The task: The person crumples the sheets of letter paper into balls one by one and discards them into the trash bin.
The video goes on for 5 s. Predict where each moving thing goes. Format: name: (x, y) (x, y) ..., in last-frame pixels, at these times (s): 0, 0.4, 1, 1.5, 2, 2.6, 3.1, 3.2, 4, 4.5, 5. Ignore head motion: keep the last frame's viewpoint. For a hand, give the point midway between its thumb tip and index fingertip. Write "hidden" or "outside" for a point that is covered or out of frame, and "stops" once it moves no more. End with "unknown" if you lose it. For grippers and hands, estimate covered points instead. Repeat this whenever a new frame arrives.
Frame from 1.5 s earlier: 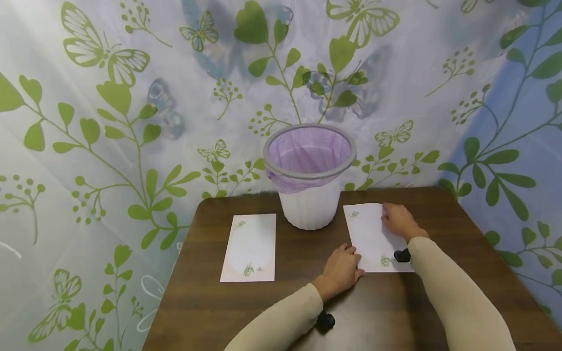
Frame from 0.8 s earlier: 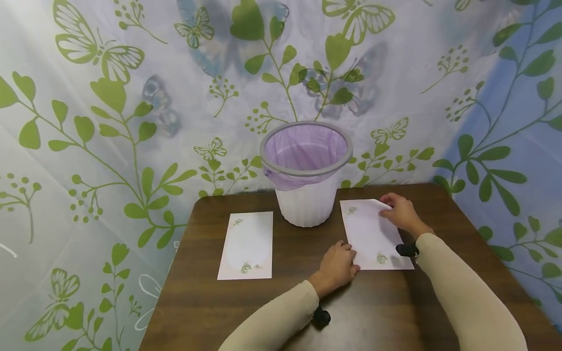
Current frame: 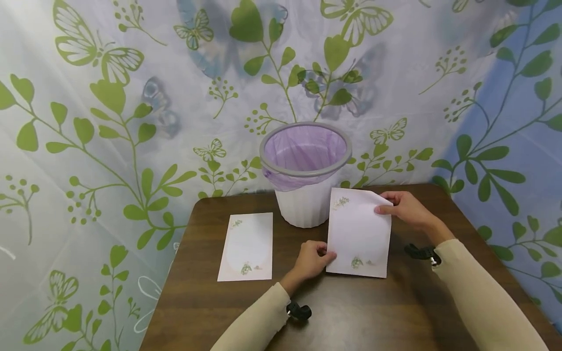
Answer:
white letter paper with green floral print: (359, 233) (344, 242) (320, 241) (311, 241) (303, 249) (300, 245) (305, 247) (305, 248) (309, 257) (314, 264) (312, 264)
left hand: (339, 256) (321, 261) (291, 254) (290, 243) (300, 239) (292, 238) (294, 240) (294, 241) (293, 247) (296, 248) (301, 256)
right hand: (379, 209) (371, 215) (361, 218) (342, 231) (313, 248) (316, 245) (323, 238) (323, 239) (323, 241) (328, 240) (322, 238)

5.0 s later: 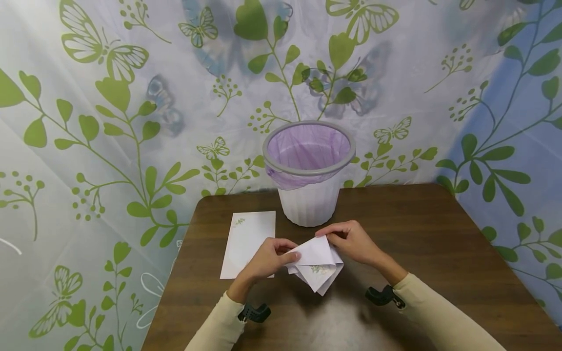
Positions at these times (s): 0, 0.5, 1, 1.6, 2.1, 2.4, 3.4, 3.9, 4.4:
white letter paper with green floral print: (315, 263) (313, 253) (312, 258) (306, 254) (302, 251) (307, 250) stops
left hand: (304, 255) (301, 250) (307, 255) (310, 247) (305, 246) (307, 249) (313, 248) (308, 247) (306, 241)
right hand: (325, 237) (322, 240) (322, 243) (320, 244) (316, 247) (320, 240) (320, 248) (316, 245) (317, 245)

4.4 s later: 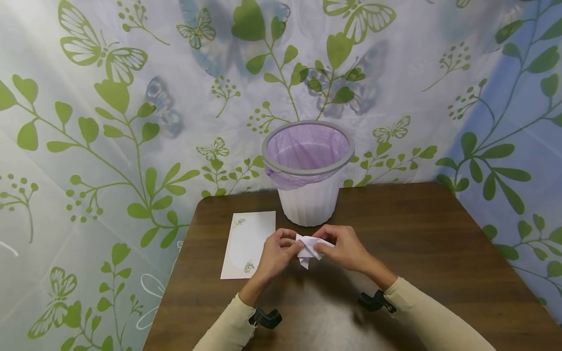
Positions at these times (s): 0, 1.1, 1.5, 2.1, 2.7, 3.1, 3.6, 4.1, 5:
left hand: (305, 241) (306, 238) (308, 240) (313, 242) (309, 240) (310, 245) (315, 248) (319, 250) (311, 247)

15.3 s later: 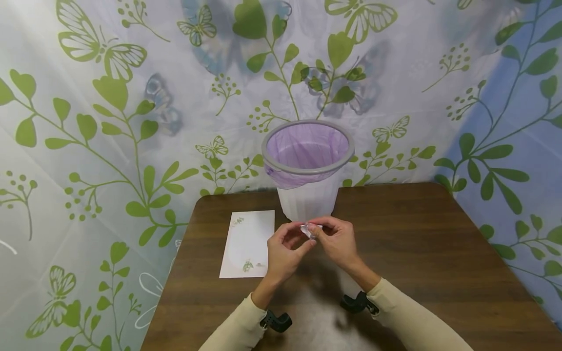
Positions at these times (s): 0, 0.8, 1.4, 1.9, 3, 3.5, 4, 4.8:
white letter paper with green floral print: (309, 230) (307, 237) (306, 229) (308, 207) (309, 152) (307, 146) hidden hidden
left hand: (312, 233) (310, 238) (306, 230) (307, 206) (309, 151) (307, 144) (305, 149) (291, 171)
right hand: (312, 226) (310, 237) (311, 231) (312, 210) (315, 153) (314, 148) (318, 150) (322, 169)

